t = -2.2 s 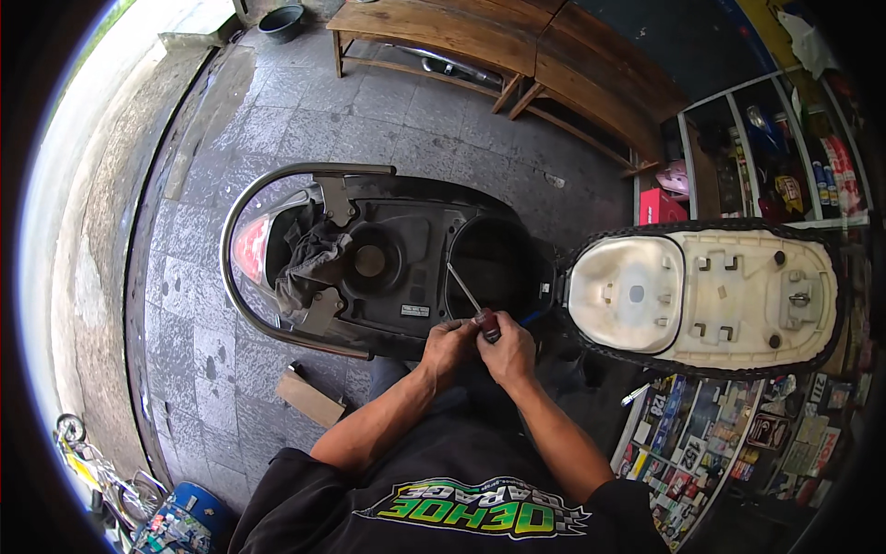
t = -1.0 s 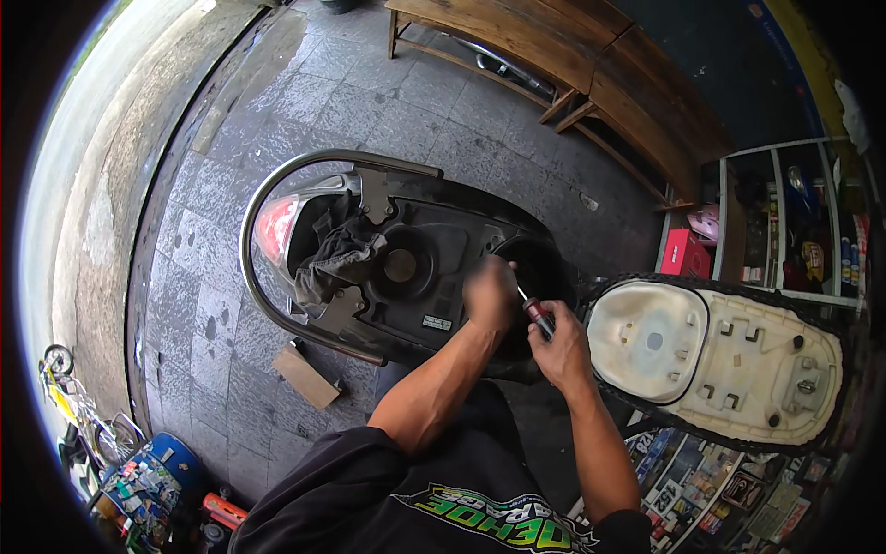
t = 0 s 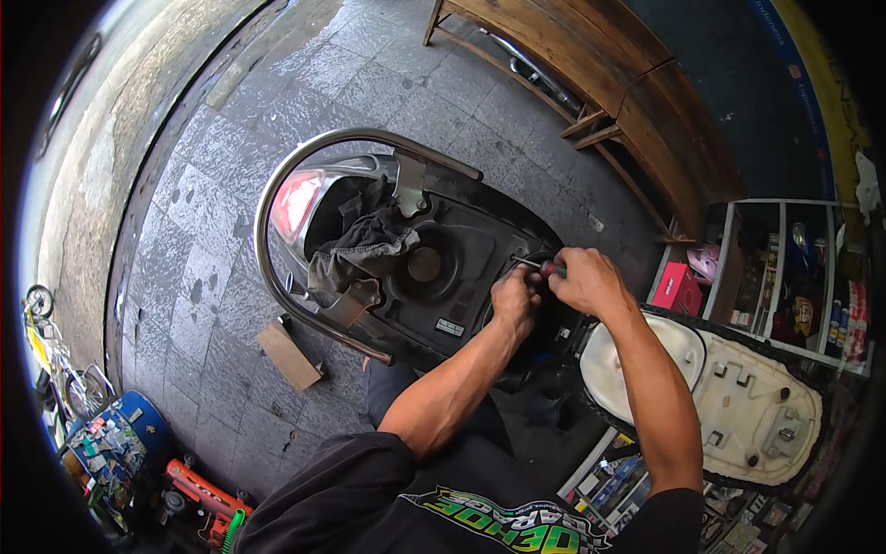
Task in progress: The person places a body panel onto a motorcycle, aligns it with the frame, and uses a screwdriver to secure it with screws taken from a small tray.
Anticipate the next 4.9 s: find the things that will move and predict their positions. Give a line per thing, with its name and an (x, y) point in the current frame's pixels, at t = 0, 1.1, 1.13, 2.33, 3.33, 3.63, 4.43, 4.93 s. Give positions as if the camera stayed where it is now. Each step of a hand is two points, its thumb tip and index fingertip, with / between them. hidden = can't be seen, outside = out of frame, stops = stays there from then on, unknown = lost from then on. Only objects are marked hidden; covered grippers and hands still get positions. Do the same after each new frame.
red and black handled screwdriver: (547, 267) (546, 267) (551, 269) (526, 304) (479, 359) (463, 355) (438, 329) (426, 334)
left hand: (521, 260)/(532, 259) (532, 248)/(542, 260) (530, 248)/(540, 260) (468, 317)/(479, 313) (420, 308)/(435, 305) (413, 304)/(429, 299) (410, 303)/(422, 291) (415, 303)/(429, 302)
right hand: (558, 272)/(563, 262) (563, 277)/(566, 256) (566, 277)/(569, 258) (531, 326)/(547, 302) (486, 381)/(502, 356) (471, 375)/(489, 346) (460, 343)/(455, 307) (432, 344)/(450, 312)

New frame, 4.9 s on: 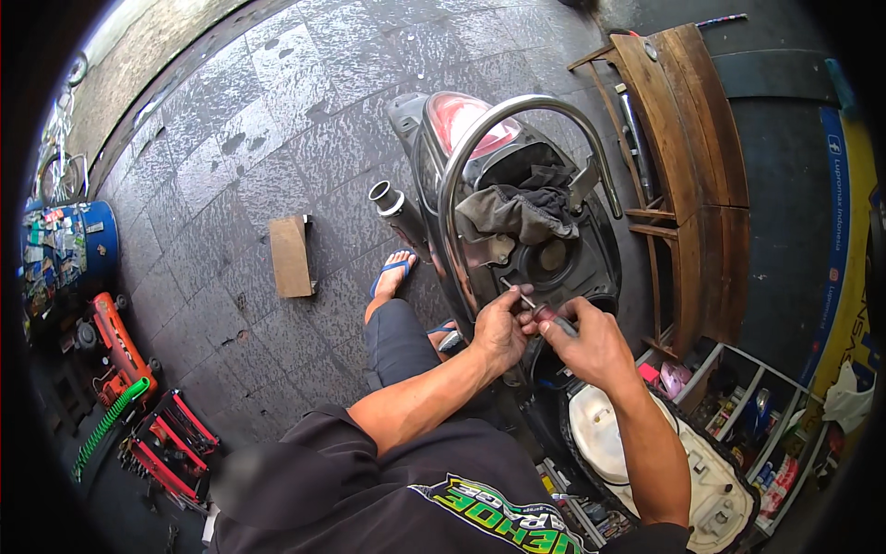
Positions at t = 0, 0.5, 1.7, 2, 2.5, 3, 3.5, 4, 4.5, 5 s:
red and black handled screwdriver: (541, 313) (538, 308) (545, 304) (546, 302) (539, 315) (535, 304) (533, 319) (440, 448) (396, 410) (395, 415)
left hand: (515, 280)/(528, 286) (522, 281)/(540, 291) (520, 295)/(530, 315) (481, 206)/(475, 191) (465, 177)/(455, 145) (459, 184)/(451, 153) (444, 162)/(426, 133) (488, 415)/(491, 412) (451, 355)/(451, 353) (457, 347)/(456, 342)
right hand: (550, 324)/(569, 306) (562, 334)/(570, 301) (566, 327)/(573, 299) (563, 325)/(578, 286) (552, 343)/(560, 311) (552, 318)/(553, 308) (534, 341)/(549, 334) (433, 452)/(435, 454) (396, 410)/(391, 408) (397, 419)/(390, 414)

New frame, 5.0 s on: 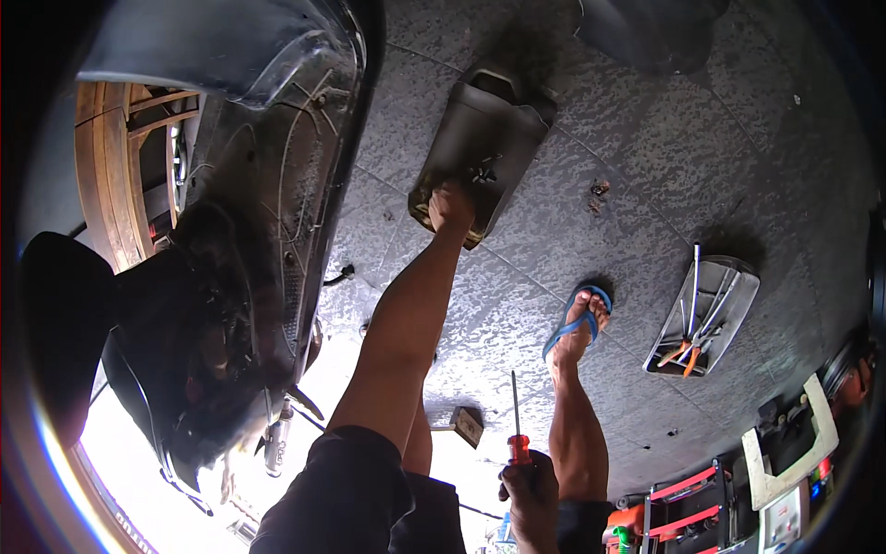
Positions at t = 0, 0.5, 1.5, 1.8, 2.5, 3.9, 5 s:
red and black handled screwdriver: (518, 446) (523, 446) outside outside outside (506, 465) (504, 457)
left hand: (467, 183)/(463, 185) (478, 170)/(472, 179) (277, 498)/(287, 500) (159, 530)/(171, 536) (185, 533)/(193, 538) (477, 201)/(473, 184) (467, 186)/(454, 187)
right hand: (504, 466)/(517, 452) (505, 470)/(519, 455) outside outside outside (489, 488)/(509, 469) (485, 477)/(502, 463)

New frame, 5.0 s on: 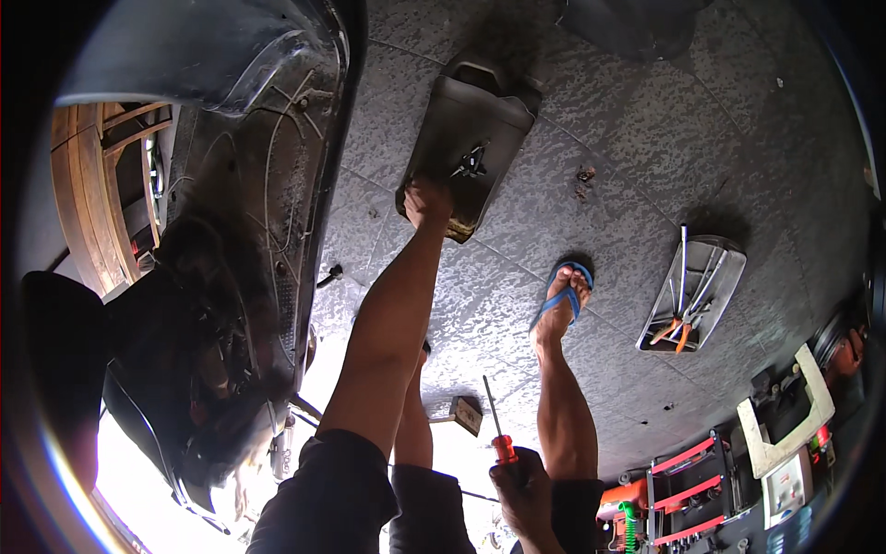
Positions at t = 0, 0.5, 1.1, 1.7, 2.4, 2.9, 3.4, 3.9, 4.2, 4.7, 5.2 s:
red and black handled screwdriver: (503, 446) (489, 442) outside outside (137, 500) (132, 492) (136, 493) (136, 488) (142, 500) (134, 482) (143, 503)
small metal screw: hidden hidden hidden (143, 487) (149, 456) (153, 455) (153, 452) hidden hidden hidden hidden
left hand: (435, 175)/(422, 176) (411, 171)/(399, 165) (281, 406)/(344, 403) (138, 487)/(141, 485) (148, 456)/(141, 450) (147, 458)/(145, 448) (149, 452)/(143, 447) (144, 456)/(136, 454) (142, 456)/(137, 458) (138, 452)/(131, 457) (138, 450)/(132, 456)
right hand: (486, 468)/(501, 451) (480, 464)/(493, 446) outside/(461, 549) outside/(172, 553) (138, 514)/(125, 497) (126, 499)/(122, 487) (131, 500)/(127, 488) (132, 492)/(123, 477) (136, 504)/(129, 493) (126, 489)/(119, 474) (138, 507)/(133, 495)

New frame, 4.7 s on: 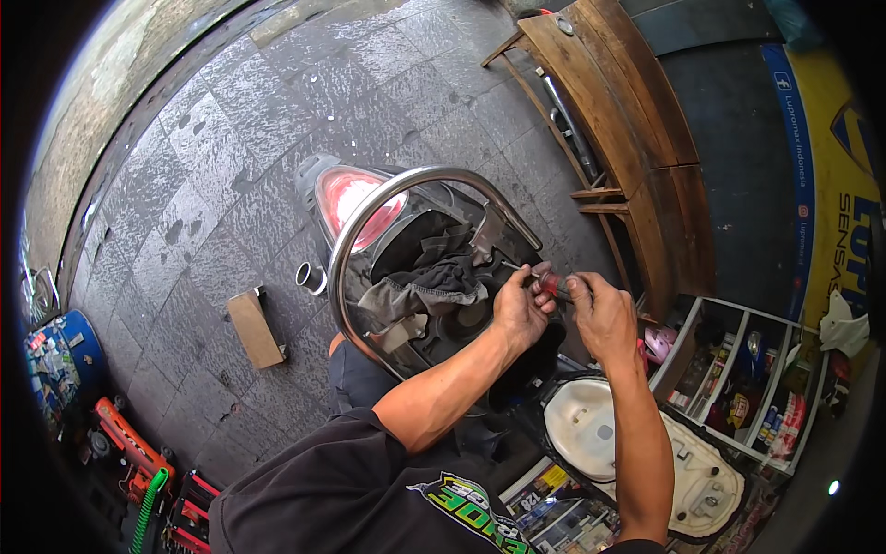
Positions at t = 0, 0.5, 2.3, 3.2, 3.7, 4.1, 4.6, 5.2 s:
left hand: (525, 254)/(540, 267) (524, 251)/(537, 267) (390, 198)/(376, 182) (393, 198)/(376, 183) stops
right hand: (569, 295)/(576, 274) (563, 287)/(568, 259) (561, 276)/(573, 258) (561, 281)/(574, 259) stops

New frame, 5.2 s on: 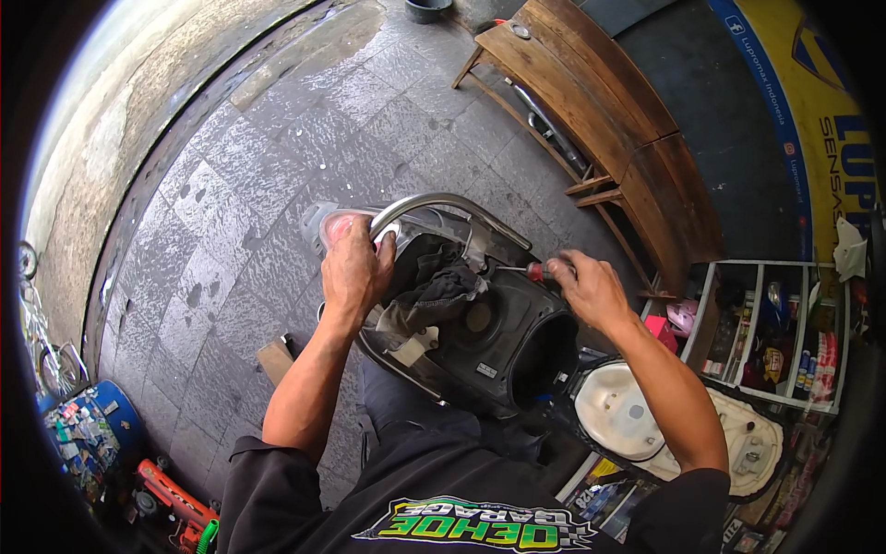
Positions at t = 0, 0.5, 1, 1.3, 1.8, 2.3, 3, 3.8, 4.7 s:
red and black handled screwdriver: (536, 271) (532, 272) (531, 268) (534, 273) (535, 271) (528, 273) (521, 272) (721, 515) (663, 542)
grey cloth rag: (433, 294) (433, 294) (433, 294) (433, 294) (433, 294) (433, 294) (433, 294) (466, 276) (457, 431)
black scooter seat with white underside: (678, 424) (678, 424) (678, 424) (678, 424) (678, 424) (678, 424) (678, 424) (693, 430) (547, 350)
left hand: (389, 232)/(371, 222) (388, 233)/(370, 224) (387, 231)/(370, 224) (392, 233)/(375, 224) (391, 231)/(373, 223) (391, 231)/(372, 224) (386, 232)/(371, 216) (467, 284)/(472, 260) (480, 383)/(475, 383)
right hand: (556, 275)/(557, 251) (553, 272)/(555, 246) (549, 271)/(554, 250) (548, 283)/(547, 255) (557, 264)/(561, 245) (548, 275)/(546, 255) (539, 277)/(542, 266) (733, 517)/(732, 504) (676, 545)/(682, 532)

